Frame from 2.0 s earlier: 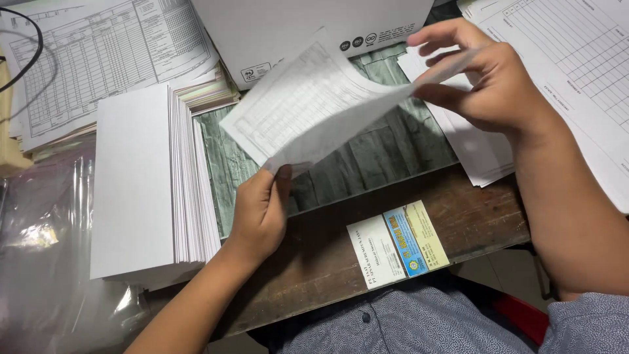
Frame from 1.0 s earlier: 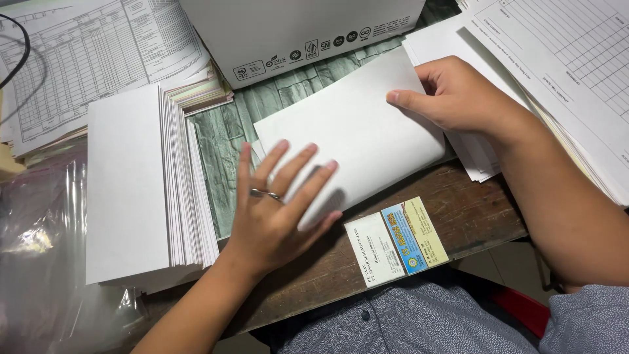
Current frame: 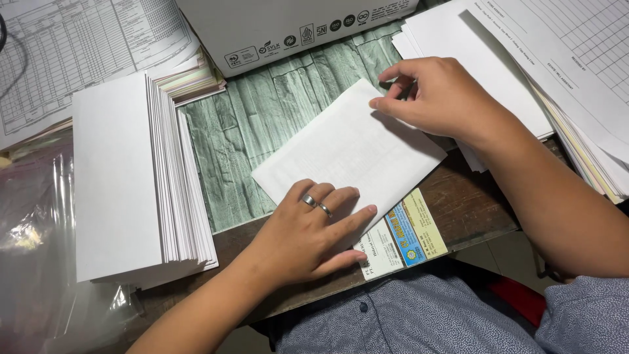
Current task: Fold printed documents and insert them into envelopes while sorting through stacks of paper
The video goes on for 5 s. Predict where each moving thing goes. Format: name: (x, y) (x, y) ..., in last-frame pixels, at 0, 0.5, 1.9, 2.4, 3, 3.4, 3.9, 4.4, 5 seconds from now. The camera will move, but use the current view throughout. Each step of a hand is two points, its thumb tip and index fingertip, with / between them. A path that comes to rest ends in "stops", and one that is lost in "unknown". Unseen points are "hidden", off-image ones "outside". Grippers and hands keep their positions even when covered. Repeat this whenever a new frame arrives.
folded printed form: (349, 157) (362, 174) (356, 213) (350, 233) (347, 228) (342, 213) (354, 222) (333, 224) (336, 212)
large white paper sheet: (575, 54) (575, 54) (309, 83) (315, 93) (308, 129) (319, 91) (352, 89) (351, 108) (336, 100)
left hand: (368, 255)/(371, 207) (380, 296)/(388, 226) (308, 168)/(299, 135) (298, 196)/(302, 165) (283, 187)/(299, 162) (271, 180)/(294, 138) (304, 178)/(314, 146) (268, 179)/(295, 147) (287, 168)/(297, 151)
right hand: (374, 104)/(378, 81) (368, 111)/(398, 114) (352, 123)/(341, 90) (393, 56)/(391, 45) (361, 141)/(345, 84) (410, 67)/(408, 46) (455, 43)/(464, 23) (449, 90)/(441, 67) (343, 150)/(332, 112)

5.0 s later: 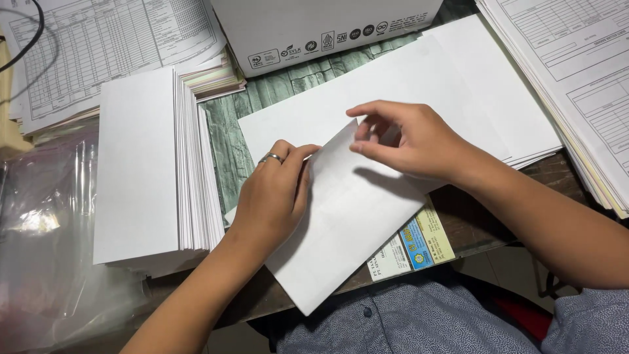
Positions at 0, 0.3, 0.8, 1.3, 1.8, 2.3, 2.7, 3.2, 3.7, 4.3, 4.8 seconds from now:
folded printed form: (349, 211) (355, 216) (362, 217) (364, 216) (368, 212) (389, 168) (394, 145) (393, 144) (394, 142) (390, 134) (392, 130)
left hand: (304, 166)/(314, 151) (313, 169)/(321, 159) (324, 171)/(327, 165) (328, 174)/(327, 167) (330, 177)/(329, 169) (330, 182)/(328, 179) (324, 174)/(327, 182) (323, 173)/(328, 179) (322, 172)/(327, 177) (304, 156)/(314, 158) (299, 154)/(295, 147)
right hand: (359, 152)/(350, 115) (360, 134)/(354, 137) (359, 128)/(349, 128) (360, 129)/(350, 128) (361, 121)/(352, 120) (393, 77)/(391, 71) (415, 48)/(417, 48) (414, 49)/(416, 49) (416, 46)/(419, 46) (431, 34)/(431, 39) (433, 30)/(434, 36)

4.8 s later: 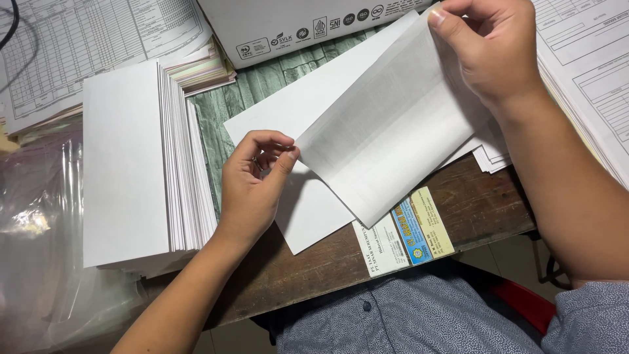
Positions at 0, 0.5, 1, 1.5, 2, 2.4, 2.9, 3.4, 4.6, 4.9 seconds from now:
folded printed form: (391, 123) (381, 143) (361, 144) (358, 142) (367, 160) (371, 162) (355, 160) (340, 151) (331, 149) (333, 150)
left hand: (293, 151)/(290, 144) (316, 160)/(306, 131) (374, 274)/(386, 197) (372, 273)/(385, 198) (322, 159)/(294, 109) (322, 157)/(303, 113) (328, 179)/(333, 145) (346, 216)/(353, 173) (337, 209)/(345, 201) (338, 214)/(340, 203)
right hand: (434, 13)/(435, 20) (395, 55)/(395, 57) (387, 70)/(386, 55) (396, 197)/(386, 134) (389, 132)/(372, 87) (373, 102)/(373, 94) (399, 137)/(393, 130) (412, 191)/(399, 174) (418, 197)/(387, 191) (416, 203)/(387, 191)

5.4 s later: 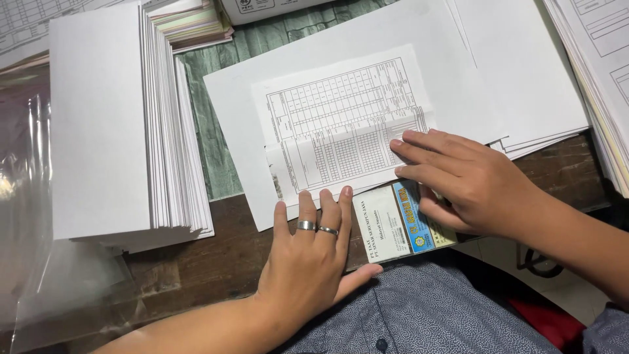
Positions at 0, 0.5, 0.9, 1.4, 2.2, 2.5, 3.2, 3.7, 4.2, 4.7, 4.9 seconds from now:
folded printed form: (346, 128) (345, 125) (344, 128) (340, 118) (346, 135) (357, 151) (362, 152) (364, 152) (474, 162) (396, 131) (389, 113)
left hand: (382, 266)/(346, 188) (385, 265)/(344, 193) (386, 268)/(345, 192) (404, 209)/(367, 135) (360, 218)/(335, 146) (367, 230)/(361, 182) (350, 215)/(366, 199) (358, 198)/(365, 195) (421, 183)/(437, 163) (384, 193)/(406, 160) (353, 189)/(385, 144)
right hand: (417, 192)/(399, 171) (414, 187)/(398, 174) (374, 173)/(364, 128) (374, 180)/(377, 115) (418, 191)/(412, 125) (430, 216)/(420, 136) (436, 204)/(427, 147) (433, 199)/(433, 151) (508, 168)/(484, 142) (443, 90)/(424, 71) (448, 81)/(430, 56)

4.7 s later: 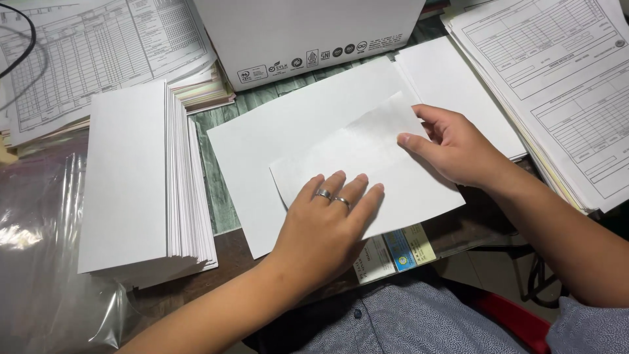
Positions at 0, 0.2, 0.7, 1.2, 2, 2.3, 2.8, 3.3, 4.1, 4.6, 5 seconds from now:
folded printed form: (369, 167) (363, 154) (347, 150) (356, 131) (354, 131) (356, 137) (353, 137) (354, 142) (359, 149) (364, 151) (373, 148)
left hand: (363, 217)/(376, 188) (339, 217)/(361, 177) (307, 190)/(323, 163) (288, 187)/(314, 154) (305, 147)/(286, 101) (360, 205)/(357, 153) (361, 211)/(355, 159) (345, 197)/(336, 145) (313, 152)/(319, 159) (318, 158)/(313, 165) (317, 158)/(320, 167)
right hand: (401, 135)/(386, 121) (405, 128)/(390, 111) (417, 156)/(390, 131) (414, 155)/(392, 133) (419, 123)/(425, 80) (411, 138)/(408, 126) (369, 196)/(356, 143) (379, 186)/(370, 133) (393, 150)/(379, 141) (404, 104)/(413, 113) (421, 73)/(447, 109)

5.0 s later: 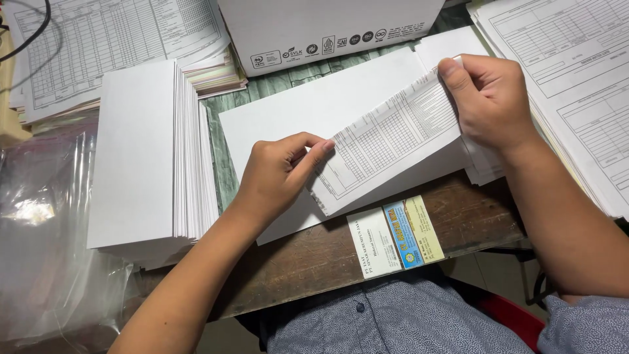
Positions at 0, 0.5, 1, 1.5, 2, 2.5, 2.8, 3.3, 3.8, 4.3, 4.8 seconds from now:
folded printed form: (388, 140) (391, 116) (376, 147) (382, 162) (381, 176) (388, 191) (395, 209) (395, 182) (408, 128) (385, 137) (384, 139)
white envelope: (472, 93) (472, 93) (472, 93) (472, 93) (483, 80) (426, 82) (380, 128) (326, 200) (344, 168) (335, 170) (336, 170)
left hand: (330, 148)/(332, 157) (316, 135)/(321, 124) (328, 148)/(331, 135) (327, 146)/(330, 147) (326, 152)/(326, 153) (330, 160)/(330, 160) (321, 158)/(321, 160) (317, 141)/(318, 136) (343, 188)/(335, 161) (341, 178)/(313, 142) (344, 183)/(311, 149)
right hand: (444, 62)/(470, 103) (456, 48)/(476, 69) (391, 134)/(387, 120) (418, 102)/(419, 71) (467, 100)/(469, 104) (493, 56)/(466, 40) (391, 96)/(372, 89) (404, 143)/(383, 148) (426, 100)/(410, 100) (384, 165)/(374, 112) (393, 167)/(375, 115)

